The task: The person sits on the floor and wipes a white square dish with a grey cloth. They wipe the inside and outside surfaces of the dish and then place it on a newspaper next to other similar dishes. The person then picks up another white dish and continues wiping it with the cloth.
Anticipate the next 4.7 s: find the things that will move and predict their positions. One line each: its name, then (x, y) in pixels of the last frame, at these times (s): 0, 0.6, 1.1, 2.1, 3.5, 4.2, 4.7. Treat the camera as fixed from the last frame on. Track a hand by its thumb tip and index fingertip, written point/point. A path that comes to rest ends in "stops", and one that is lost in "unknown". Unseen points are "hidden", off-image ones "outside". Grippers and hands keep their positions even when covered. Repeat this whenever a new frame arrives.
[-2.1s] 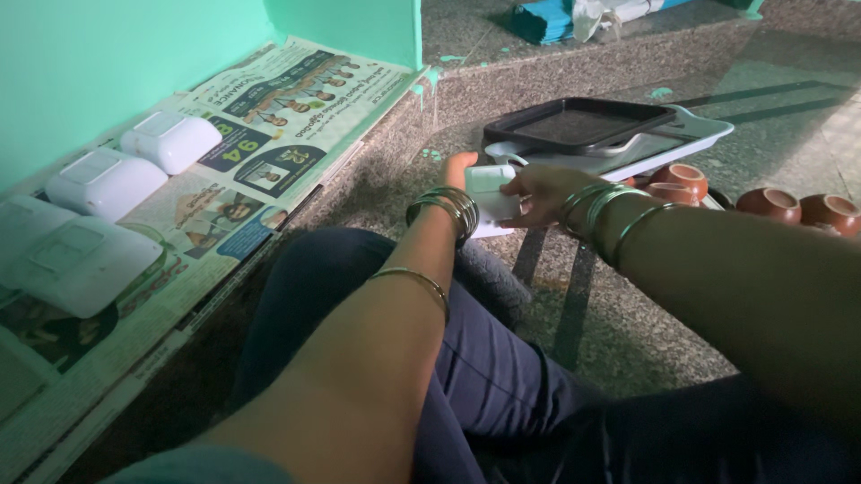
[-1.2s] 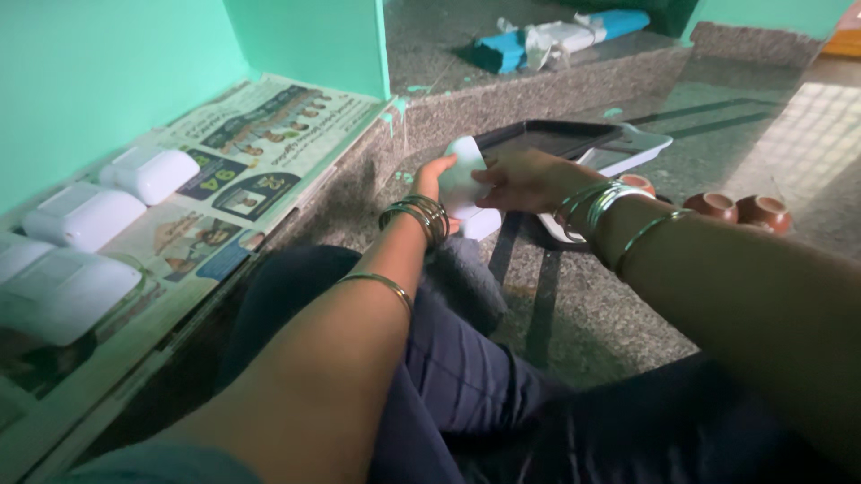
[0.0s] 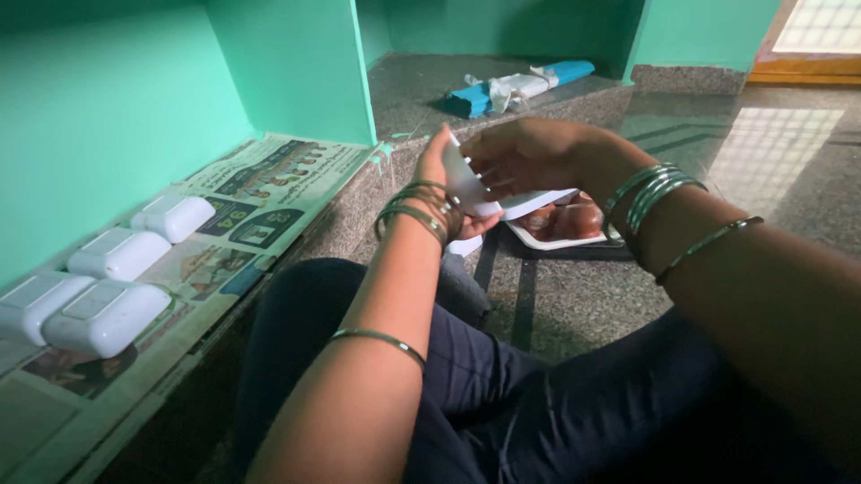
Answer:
white square dish: (465, 177) (428, 201) (450, 156) (457, 173) (446, 187) (435, 201) (437, 204)
grey cloth: (463, 288) (463, 288) (453, 304) (488, 279) (493, 269) stops
left hand: (445, 121)/(479, 167) (385, 168)/(439, 193) (407, 121)/(465, 144) (401, 138)/(475, 154) (395, 154)/(454, 167) (383, 176)/(441, 180) (392, 175)/(433, 181)
right hand: (478, 142)/(459, 163) (474, 266)/(469, 267) (466, 311)/(466, 295) (516, 241)/(501, 244) (528, 207)/(522, 211) (499, 227)/(485, 214) (498, 222)/(480, 211)

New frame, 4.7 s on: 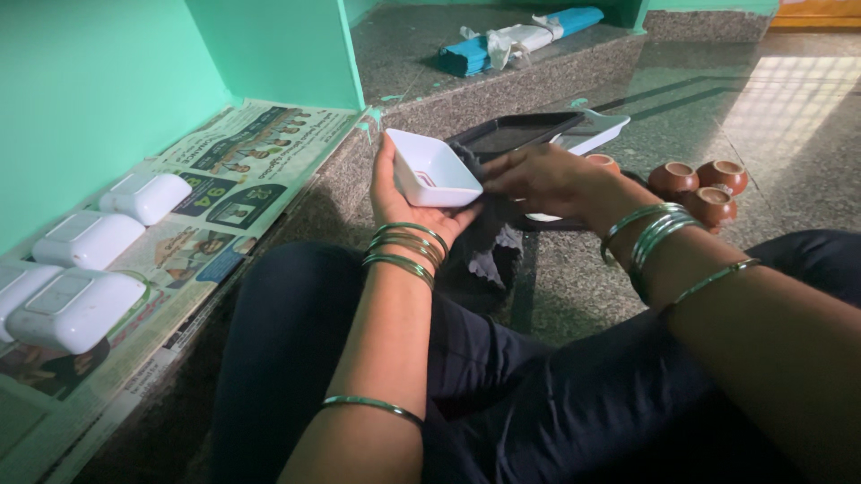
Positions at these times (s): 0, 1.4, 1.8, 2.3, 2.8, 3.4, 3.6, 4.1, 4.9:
white square dish: (432, 171) (428, 169) (415, 165) (440, 132) (476, 130) (445, 148) (452, 153) (437, 47) (454, 119)
grey cloth: (486, 242) (482, 243) (489, 232) (558, 128) (539, 140) (481, 202) (495, 206) (486, 93) (500, 198)
left hand: (381, 139)/(427, 145) (378, 137)/(422, 147) (358, 142)/(418, 141) (406, 93)/(425, 118) (452, 84)/(468, 98) (423, 118)/(455, 125) (422, 105)/(472, 131) outside (417, 66)/(462, 83)
right hand: (497, 189)/(478, 177) (491, 189)/(485, 166) (509, 190)/(505, 180) (629, 36)/(592, 54) (603, 41)/(577, 52) (433, 138)/(467, 141) (450, 155)/(473, 161) (427, 86)/(457, 15) (511, 149)/(474, 115)

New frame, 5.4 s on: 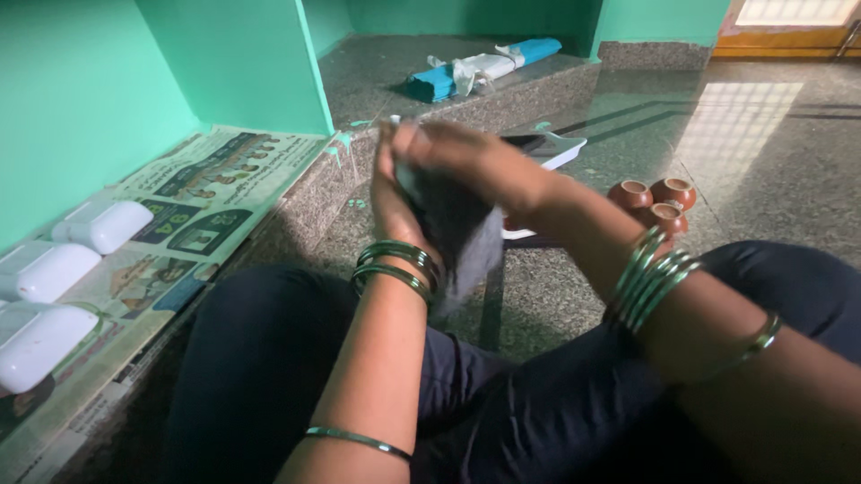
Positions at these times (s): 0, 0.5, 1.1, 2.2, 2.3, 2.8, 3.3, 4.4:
white square dish: (408, 168) (419, 174) (427, 183) (434, 106) (442, 123) (448, 159) (434, 141) (444, 147)
grey cloth: (457, 226) (490, 229) (468, 232) (485, 183) (506, 180) (486, 223) (509, 195) (487, 192)
left hand: (380, 134)/(429, 142) (378, 138)/(428, 148) (389, 144)/(425, 144) (409, 54)/(461, 80) (425, 59)/(464, 87) (419, 98)/(469, 107) (404, 82)/(447, 113) (431, 78)/(467, 103)
right hand: (421, 150)/(429, 147) (475, 201)/(470, 190) (447, 180)/(427, 159) (487, 157)/(464, 132) (498, 142)/(486, 124) (471, 157)/(449, 126) (517, 169)/(495, 154) (467, 133)/(455, 138)

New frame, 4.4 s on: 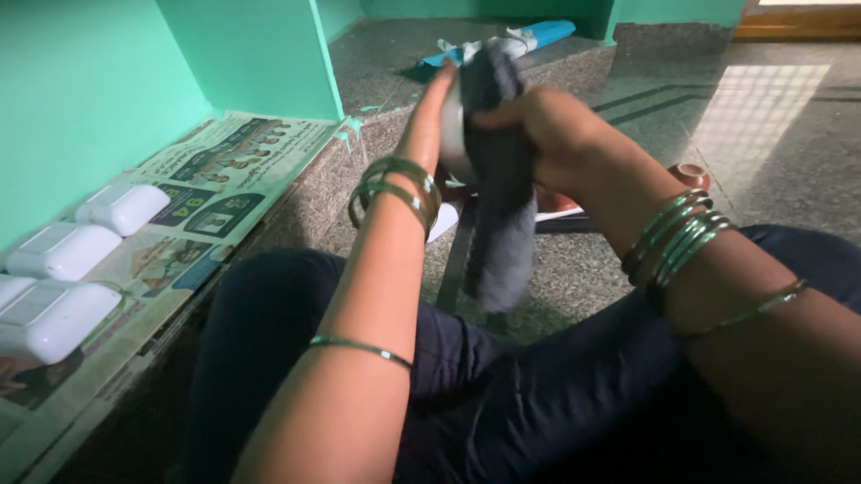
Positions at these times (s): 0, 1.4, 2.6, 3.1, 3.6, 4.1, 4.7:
white square dish: (457, 128) (440, 115) (453, 127) (449, 129) (459, 120) (475, 139) (450, 135)
grey cloth: (500, 175) (498, 196) (517, 241) (488, 187) (493, 182) (508, 197) (485, 210)
left hand: (445, 55)/(481, 83) (412, 50)/(460, 85) (433, 74)/(455, 81) (430, 78)/(455, 72) (443, 74)/(451, 68) (478, 101)/(471, 80) (447, 101)/(442, 103)
right hand: (481, 112)/(468, 118) (484, 156)/(455, 120) (487, 170)/(469, 156) (481, 122)/(462, 132) (492, 102)/(466, 114) (511, 105)/(488, 113) (468, 141)/(466, 141)

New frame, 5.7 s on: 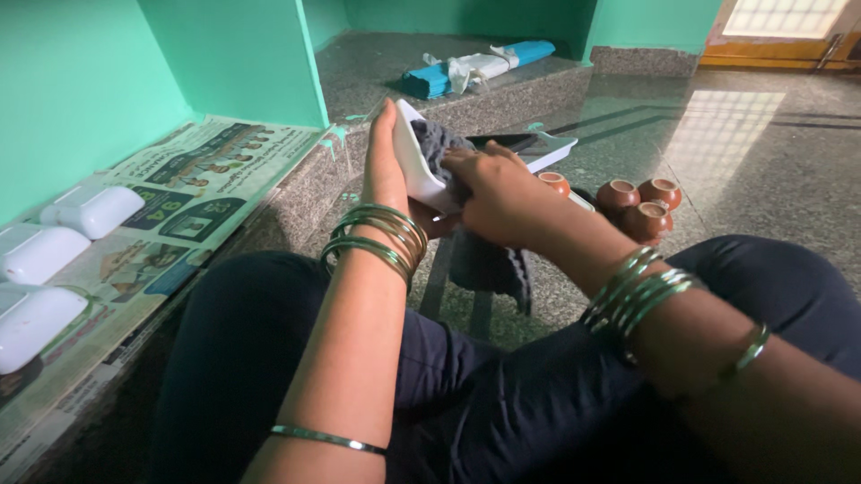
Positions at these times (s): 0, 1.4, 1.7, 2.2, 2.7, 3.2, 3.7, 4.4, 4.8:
white square dish: (422, 159) (411, 159) (407, 154) (415, 162) (457, 162) (457, 164) (434, 172) (403, 182) (415, 179)
grey cloth: (478, 242) (472, 246) (472, 267) (476, 242) (486, 232) (487, 205) (456, 240) (451, 228) (477, 239)
left hand: (381, 105)/(431, 134) (365, 116)/(415, 129) (363, 109)/(402, 117) (382, 109)/(424, 122) (455, 136)/(461, 109) (446, 142)/(455, 123) (397, 131)/(441, 127) (376, 143)/(416, 132) (369, 131)/(431, 133)
right hand: (471, 208)/(443, 157) (450, 206)/(432, 153) (461, 215)/(435, 166) (446, 176)/(445, 178) (503, 130)/(486, 144) (533, 84)/(514, 98) (416, 156)/(405, 88) (444, 202)/(412, 130) (461, 204)/(433, 167)

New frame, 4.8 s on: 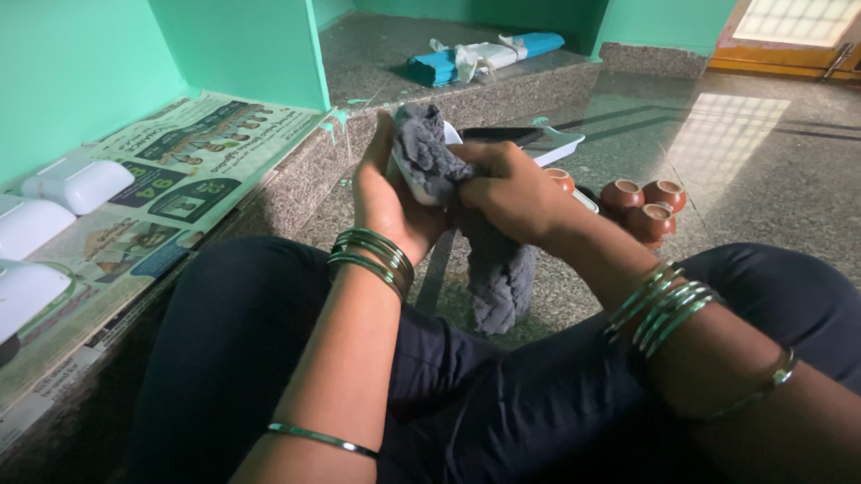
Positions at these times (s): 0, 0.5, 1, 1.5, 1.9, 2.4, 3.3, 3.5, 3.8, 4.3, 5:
white square dish: (421, 167) (448, 165) (456, 166) (443, 162) (429, 150) (417, 163) (459, 136) (465, 129) (478, 122) (483, 131) (469, 127)
grey cloth: (482, 231) (545, 232) (510, 215) (500, 241) (501, 251) (472, 235) (515, 237) (510, 202) (500, 211) (521, 245) (496, 216)
left hand: (376, 115)/(441, 120) (404, 119)/(458, 136) (411, 125)/(469, 131) (406, 116)/(462, 124) (384, 104)/(436, 123) (384, 117)/(443, 133) (435, 80)/(445, 65) (447, 76)/(459, 72) (462, 67)/(477, 71) (471, 72)/(475, 72) (461, 60)/(478, 86)
right hand: (468, 195)/(441, 156) (526, 188)/(485, 176) (506, 152)/(492, 110) (478, 172)/(457, 149) (486, 191)/(449, 169) (460, 190)/(435, 168) (494, 170)/(469, 151) (499, 149)/(479, 123) (502, 147)/(485, 118) (512, 173)/(485, 146) (497, 156)/(477, 129)

